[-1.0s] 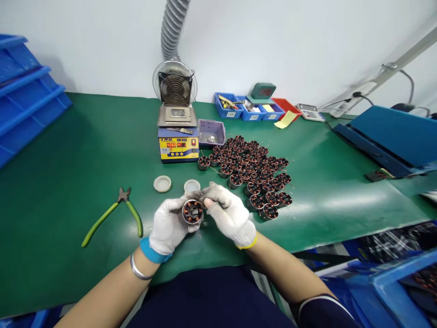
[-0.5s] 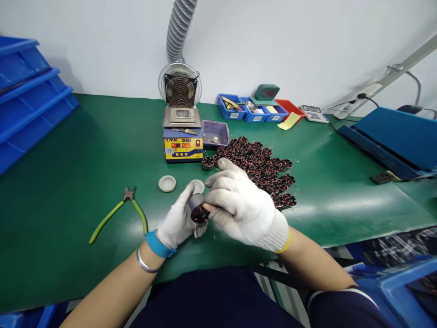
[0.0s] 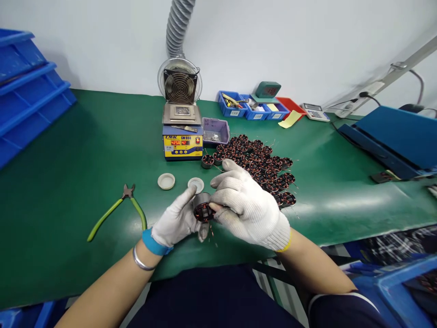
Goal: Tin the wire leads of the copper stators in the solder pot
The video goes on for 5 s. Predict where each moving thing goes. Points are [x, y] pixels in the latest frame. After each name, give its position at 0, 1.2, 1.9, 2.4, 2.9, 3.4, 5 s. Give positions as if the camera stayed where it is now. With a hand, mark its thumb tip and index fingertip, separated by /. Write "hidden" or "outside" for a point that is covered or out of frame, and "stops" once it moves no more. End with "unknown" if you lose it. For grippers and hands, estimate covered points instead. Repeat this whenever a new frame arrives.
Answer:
copper-wound stator: [203, 209] [218, 219] [220, 217] [217, 205] [216, 183] [208, 179] [187, 94]
left hand: [198, 184]/[207, 202] [219, 238]/[215, 201] [212, 208]/[206, 214] [200, 191]/[193, 186] [164, 179]/[168, 182] [166, 179]/[171, 181] [178, 184]/[187, 185]
right hand: [214, 201]/[209, 204] [216, 230]/[214, 204] [222, 225]/[216, 204] [217, 213]/[211, 193] [214, 193]/[211, 172] [206, 187]/[204, 171] [192, 100]/[185, 94]

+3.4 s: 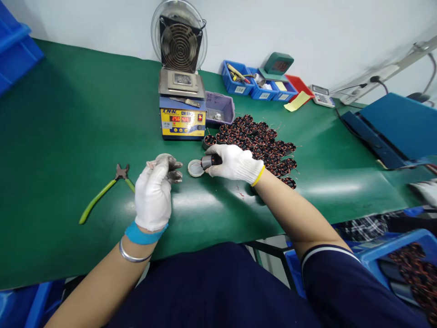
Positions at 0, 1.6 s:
copper-wound stator: [210, 161] [190, 55]
left hand: [168, 158]/[173, 161] [182, 165]/[191, 167]
right hand: [209, 170]/[207, 152] [196, 65]/[187, 56]

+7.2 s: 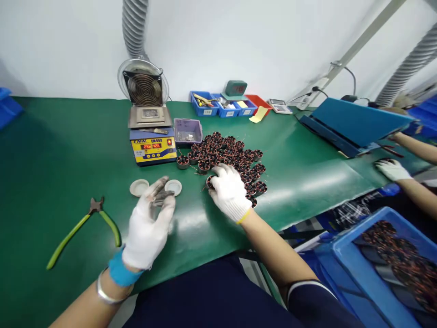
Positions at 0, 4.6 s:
copper-wound stator: [212, 183] [207, 212]
right hand: [209, 186]/[208, 182] [202, 222]/[195, 199]

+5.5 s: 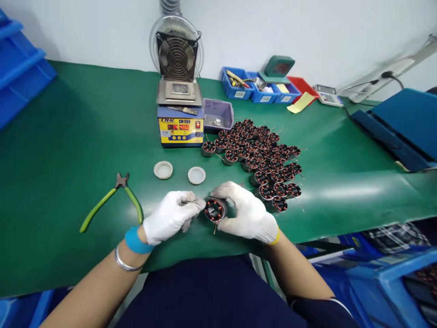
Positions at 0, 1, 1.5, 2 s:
copper-wound stator: [215, 210] [219, 217] [213, 178] [206, 172]
left hand: [206, 204]/[189, 212] [189, 193]/[177, 205] [155, 164]/[158, 172] [154, 166]/[155, 174]
right hand: [217, 220]/[211, 197] [219, 226]/[214, 205] [211, 189]/[209, 174] [209, 180]/[201, 160]

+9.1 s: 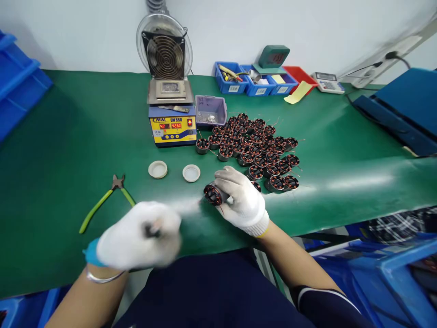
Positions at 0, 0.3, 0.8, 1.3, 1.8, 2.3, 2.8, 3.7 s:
copper-wound stator: [214, 194] [206, 196] [213, 184] [203, 189] [204, 189] [206, 169] [202, 162] [171, 55]
left hand: [185, 221]/[167, 238] [191, 190]/[182, 194] [192, 202]/[175, 212] [182, 190]/[173, 201] [180, 188]/[177, 191] [151, 167]/[153, 174] [147, 166]/[150, 172] [153, 163]/[161, 170]
right hand: [218, 197]/[208, 182] [211, 197]/[199, 185] [212, 188]/[206, 176] [205, 193]/[198, 181] [206, 193]/[199, 178] [211, 175]/[202, 162] [202, 163]/[199, 162] [175, 70]/[168, 64]

